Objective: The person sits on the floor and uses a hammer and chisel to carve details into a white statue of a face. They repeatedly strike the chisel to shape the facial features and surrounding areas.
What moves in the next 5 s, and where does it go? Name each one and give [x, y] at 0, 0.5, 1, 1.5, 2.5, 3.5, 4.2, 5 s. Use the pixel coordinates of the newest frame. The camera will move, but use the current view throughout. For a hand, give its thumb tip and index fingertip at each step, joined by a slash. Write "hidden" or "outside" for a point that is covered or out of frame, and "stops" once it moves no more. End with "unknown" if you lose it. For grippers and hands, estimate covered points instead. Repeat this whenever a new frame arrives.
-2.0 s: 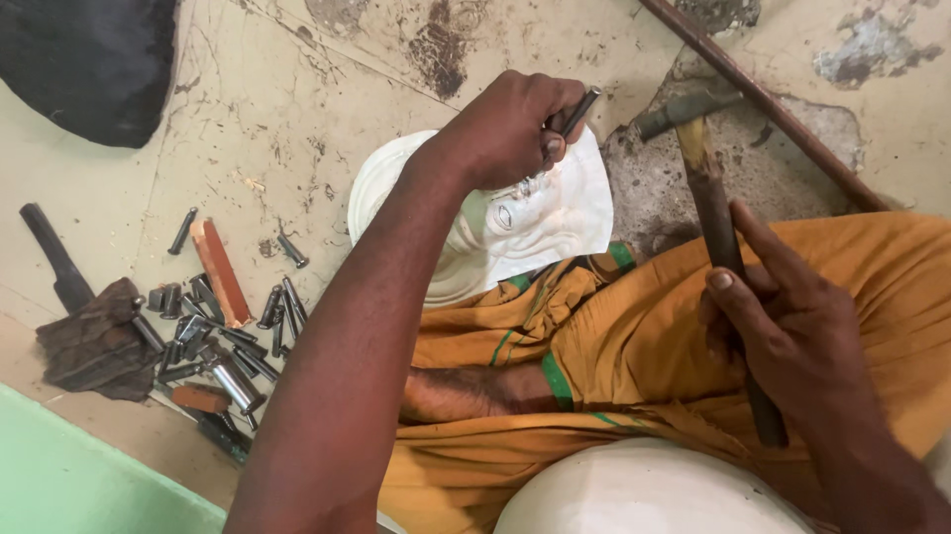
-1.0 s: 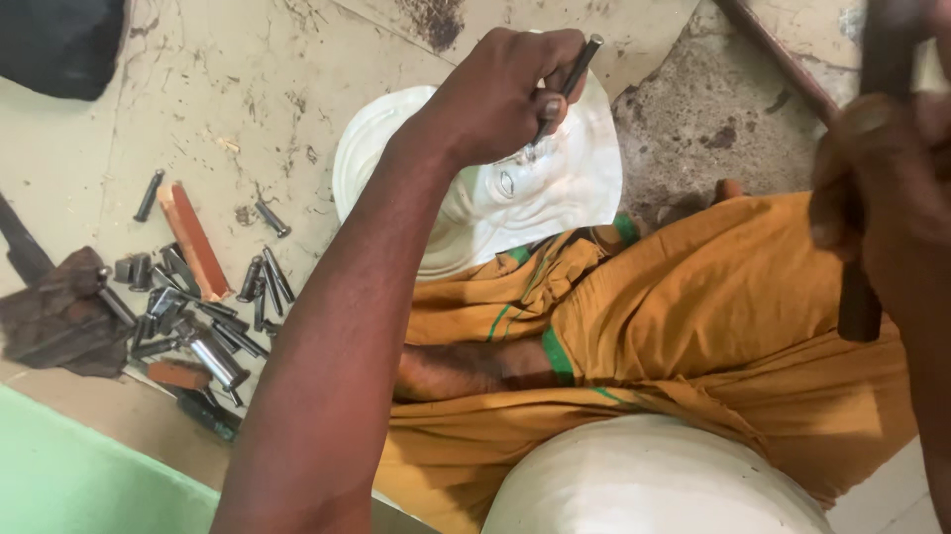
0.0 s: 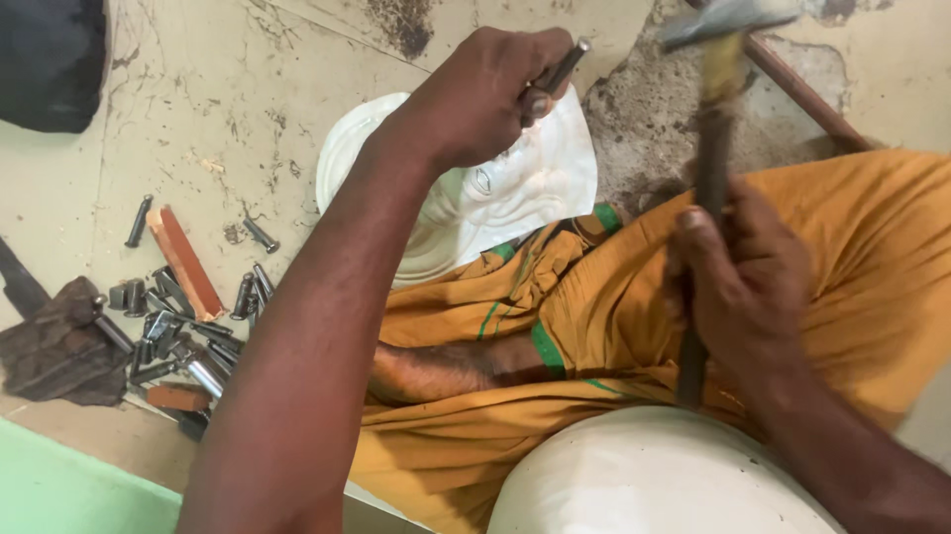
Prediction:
wooden-handled hammer: [710, 185] [690, 220] [727, 219] [732, 222] [687, 204] [707, 225] [670, 221] [636, 147]
thin round steel chisel: [556, 74] [592, 101] [577, 114] [581, 116] [614, 81] [574, 90] [587, 99] [201, 191]
left hand: [539, 83]/[543, 81] [576, 96]/[571, 102] [570, 102]/[567, 111] [561, 101]/[568, 110] [556, 97]/[577, 101] [544, 92]/[562, 88] [551, 109]/[559, 114] [232, 177]/[230, 184]
right hand: [687, 221]/[689, 188] [665, 246]/[694, 185] [681, 235]/[704, 181] [673, 240]/[698, 183] [674, 241]/[703, 180] [683, 238]/[695, 194] [662, 246]/[692, 190] [598, 180]/[620, 126]

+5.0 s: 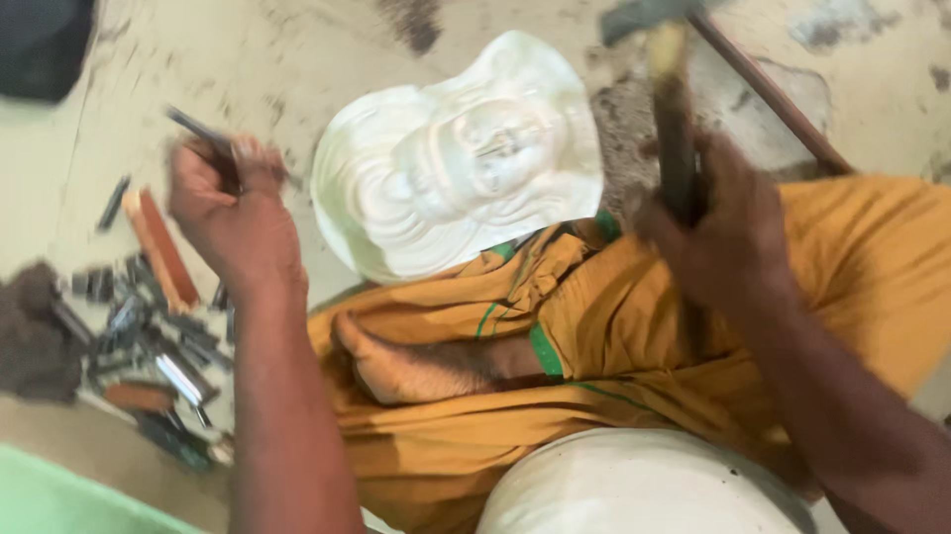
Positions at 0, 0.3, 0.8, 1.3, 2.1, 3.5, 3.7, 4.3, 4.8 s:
wooden-handled hammer: [678, 163] [555, 44] [600, 91] [636, 174] [697, 164] [528, 324] [527, 304] [539, 318] [526, 343]
white face sculpture: [458, 160] [483, 159] [486, 119] [509, 115] [473, 123] stops
thin round steel chisel: [215, 141] [340, 237] hidden hidden [426, 231] [463, 244] [472, 226] stops
left hand: [252, 131]/[247, 138] [337, 226]/[344, 233] [332, 90]/[323, 95] unknown
right hand: [634, 191]/[665, 140] [524, 81]/[538, 29] [552, 117]/[582, 94] [596, 183]/[620, 160] [645, 171]/[661, 130] [606, 354]/[504, 326] [603, 349]/[515, 325] [621, 338]/[521, 315] [614, 371]/[517, 346]

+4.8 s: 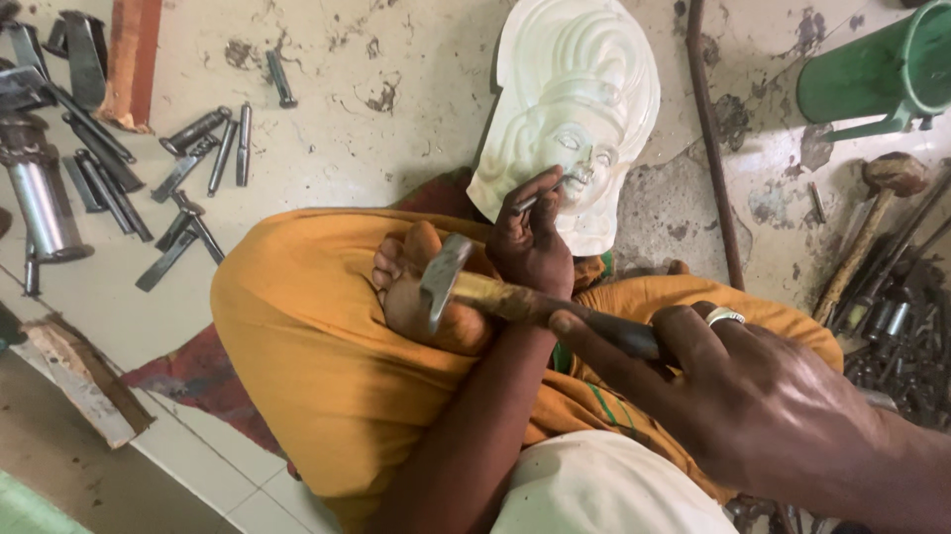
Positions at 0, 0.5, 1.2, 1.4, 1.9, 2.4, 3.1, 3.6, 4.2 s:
wooden-handled hammer: [587, 323] [608, 300] [600, 309] [580, 331] [588, 319] [604, 310] [608, 310] [621, 297] [628, 321]
thin round steel chisel: [535, 197] [534, 201] [536, 201] [536, 191] [543, 198] [550, 205] [545, 207] [543, 209] [553, 212]
left hand: [550, 190]/[550, 176] [546, 196]/[547, 181] [551, 199]/[554, 186] [550, 194]/[552, 180] [557, 198]/[557, 187] [561, 201]/[558, 188] [562, 199]/[564, 184] [563, 198]/[561, 185] [578, 202]/[573, 183]
right hand: [673, 373]/[588, 321] [680, 354]/[595, 303] [652, 367]/[572, 308] [670, 399]/[601, 344] [671, 355]/[577, 307] [684, 359]/[598, 311] [673, 368]/[610, 317] [684, 358]/[606, 311] [706, 388]/[635, 330]

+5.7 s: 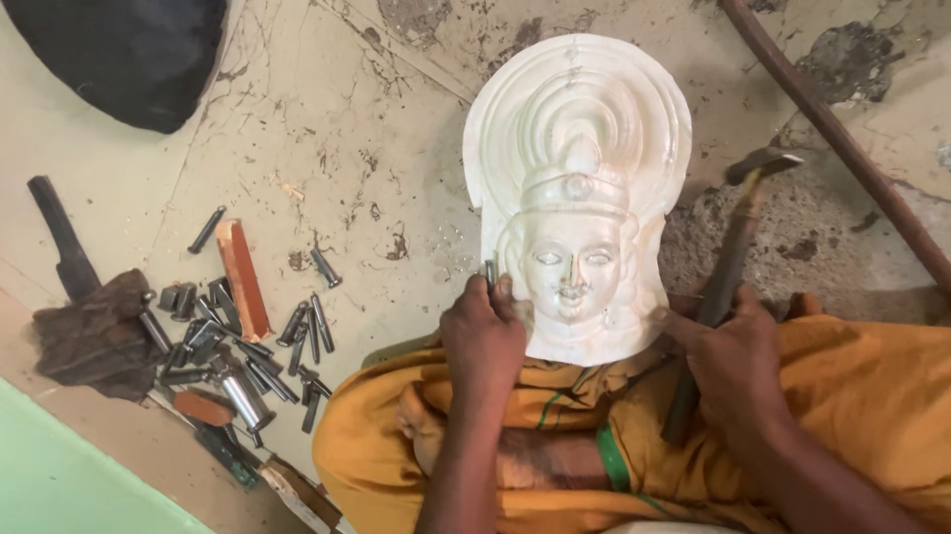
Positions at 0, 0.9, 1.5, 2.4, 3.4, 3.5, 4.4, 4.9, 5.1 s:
wooden-handled hammer: [721, 289] [820, 293] [834, 362] [866, 371] [839, 393] [835, 380] [673, 205] [748, 328] [777, 338]
white face sculpture: [575, 200] [572, 226] [572, 226] [572, 226] [572, 226] [572, 226] [551, 237] [560, 264] [560, 264]
thin round steel chisel: [492, 282] [572, 219] [708, 225] [730, 237] [710, 259] [727, 247] [555, 236] hidden hidden
left hand: [504, 279]/[499, 290] [593, 257]/[583, 250] [693, 248]/[703, 218] [697, 238]/[688, 239] [705, 243]/[701, 251] [708, 244]/[711, 251] [569, 224]/[571, 219] [438, 226]/[438, 188] [315, 424]/[304, 414]
right hand: [664, 309]/[692, 294] [799, 324]/[805, 293] [828, 385]/[855, 317] [861, 395]/[895, 334] [808, 427]/[848, 370] [815, 425]/[860, 368] [645, 232]/[682, 220] [681, 282]/[683, 261] [707, 263]/[694, 240]

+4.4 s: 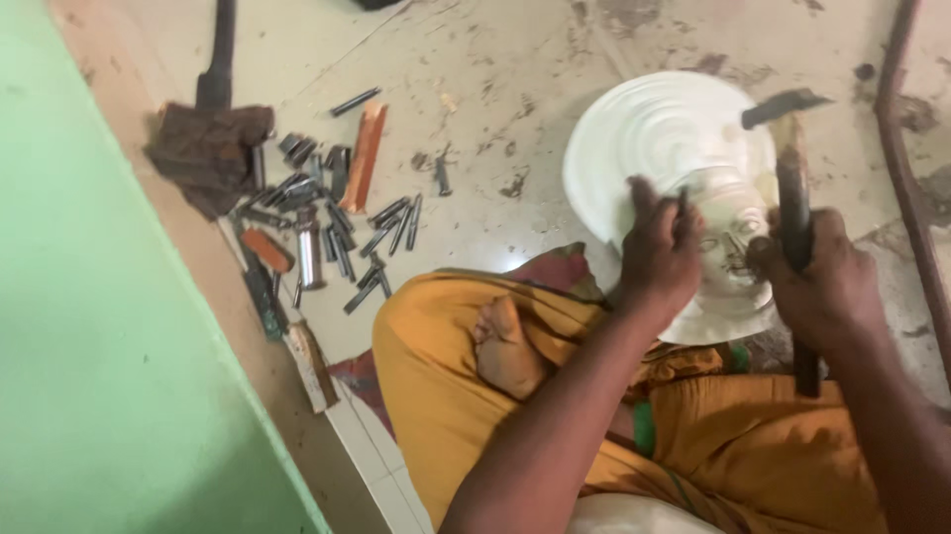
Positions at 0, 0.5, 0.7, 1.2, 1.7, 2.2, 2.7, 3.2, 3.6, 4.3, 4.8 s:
wooden-handled hammer: [796, 230] [806, 365] [821, 387] outside outside [939, 332] [747, 261] [770, 271] [811, 310] [847, 361] [875, 456]
white face sculpture: [684, 205] [694, 227] stops
thin round steel chisel: [684, 208] hidden hidden hidden [366, 387] stops
flat-tipped steel chisel: [361, 295] [361, 295] [361, 295] [463, 261] [603, 213] [675, 246] [680, 246] [681, 250] [687, 257] [703, 258] [671, 261]
left hand: [698, 204]/[692, 206] [575, 155]/[593, 121] [356, 287]/[349, 274] [374, 301]/[374, 296] [619, 214]/[600, 199] [684, 244]/[690, 237] [693, 245]/[698, 240] [692, 248]/[698, 243] [694, 255]/[699, 246] [679, 271]/[708, 249] [663, 264]/[685, 246]
right hand: [758, 242]/[794, 248] [766, 300]/[771, 286] [793, 297]/[782, 277] [916, 383]/[926, 365] outside [950, 388]/outside [762, 308]/[705, 224] [801, 337]/[774, 248] [843, 390]/[830, 301] [870, 424]/[872, 373] [830, 476]/[901, 448]

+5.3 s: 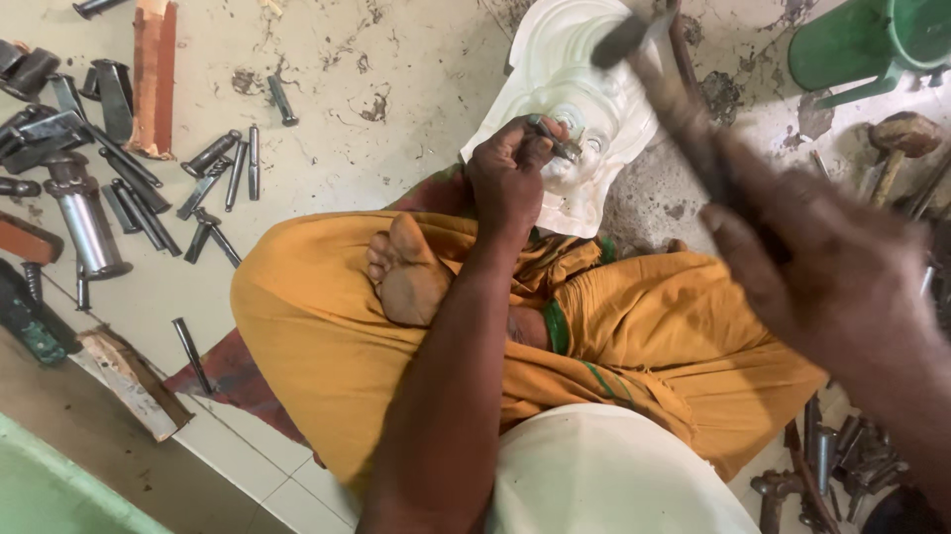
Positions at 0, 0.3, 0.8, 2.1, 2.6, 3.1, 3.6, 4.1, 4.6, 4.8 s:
wooden-handled hammer: [706, 163] [666, 166] [666, 236] [644, 116] [740, 232] [782, 245] [826, 188] [847, 236] [790, 206] [808, 224]
white face sculpture: [572, 114] [572, 114] [572, 114] [595, 93] [637, 94] stops
flat-tipped steel chisel: [551, 136] [556, 149] [573, 147] [535, 198] [603, 101] [673, 121] [676, 127] [674, 127] [659, 129] [662, 131]
left hand: [546, 138]/[558, 133] [550, 146]/[560, 133] [546, 161]/[570, 135] [546, 197]/[534, 184] [620, 126]/[618, 104] [670, 137]/[665, 133] [666, 138]/[670, 140] [658, 134]/[666, 144] [658, 140]/[662, 143] [651, 141]/[655, 148]
right hand: [715, 215]/[721, 139] [664, 209]/[648, 137] [667, 258]/[675, 216] [619, 128]/[631, 118] [721, 234]/[732, 210] [766, 241]/[781, 195] [799, 193]/[802, 148] [784, 212]/[784, 166] [798, 213]/[796, 169] [784, 219]/[781, 178]

